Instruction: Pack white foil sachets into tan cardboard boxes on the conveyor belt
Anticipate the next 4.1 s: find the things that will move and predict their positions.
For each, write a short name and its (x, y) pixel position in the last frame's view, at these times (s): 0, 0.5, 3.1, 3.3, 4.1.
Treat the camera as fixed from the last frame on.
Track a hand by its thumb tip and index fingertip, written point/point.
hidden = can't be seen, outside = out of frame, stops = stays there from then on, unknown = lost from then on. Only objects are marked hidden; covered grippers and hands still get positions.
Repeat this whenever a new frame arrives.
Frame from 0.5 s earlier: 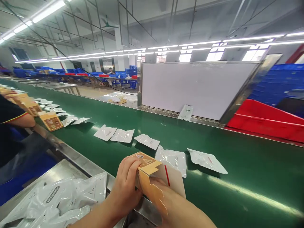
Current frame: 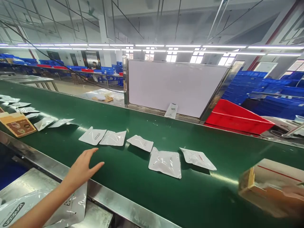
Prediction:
tan cardboard box: (19, 125) (19, 125) (19, 125) (19, 125) (77, 137)
white foil sachet: (93, 136) (101, 139) hidden hidden hidden
white foil sachet: (198, 159) (190, 155) hidden hidden hidden
white foil sachet: hidden hidden (82, 143) (82, 143) (99, 113)
left hand: (102, 161)/(97, 150) (104, 131)/(94, 129) unknown

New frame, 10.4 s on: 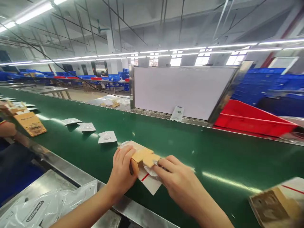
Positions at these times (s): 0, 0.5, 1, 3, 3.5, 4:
tan cardboard box: (144, 165) (173, 166) (188, 161) hidden hidden hidden
tan cardboard box: (31, 124) (31, 124) (31, 124) (31, 124) (59, 139) (101, 165)
left hand: (136, 164)/(135, 151) (167, 176)/(169, 160) (182, 169)/(178, 157) (57, 159)/(50, 158) (63, 140)/(54, 136) (104, 176)/(104, 152)
right hand: (164, 170)/(152, 169) (159, 191)/(173, 185) (178, 164)/(179, 166) unknown

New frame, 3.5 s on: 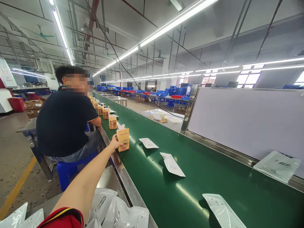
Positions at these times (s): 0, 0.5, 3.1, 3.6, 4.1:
tan cardboard box: (123, 139) outside hidden hidden hidden
white foil sachet: (223, 212) (215, 211) hidden hidden hidden
tan cardboard box: (113, 122) (113, 122) (113, 122) (129, 136) (192, 179)
white foil sachet: (172, 165) (172, 165) (172, 165) (172, 165) (239, 207)
left hand: (124, 140)/(120, 134) (166, 217)/(171, 184) (130, 185)/(130, 180) (131, 138)/(123, 129) (167, 183)/(169, 156)

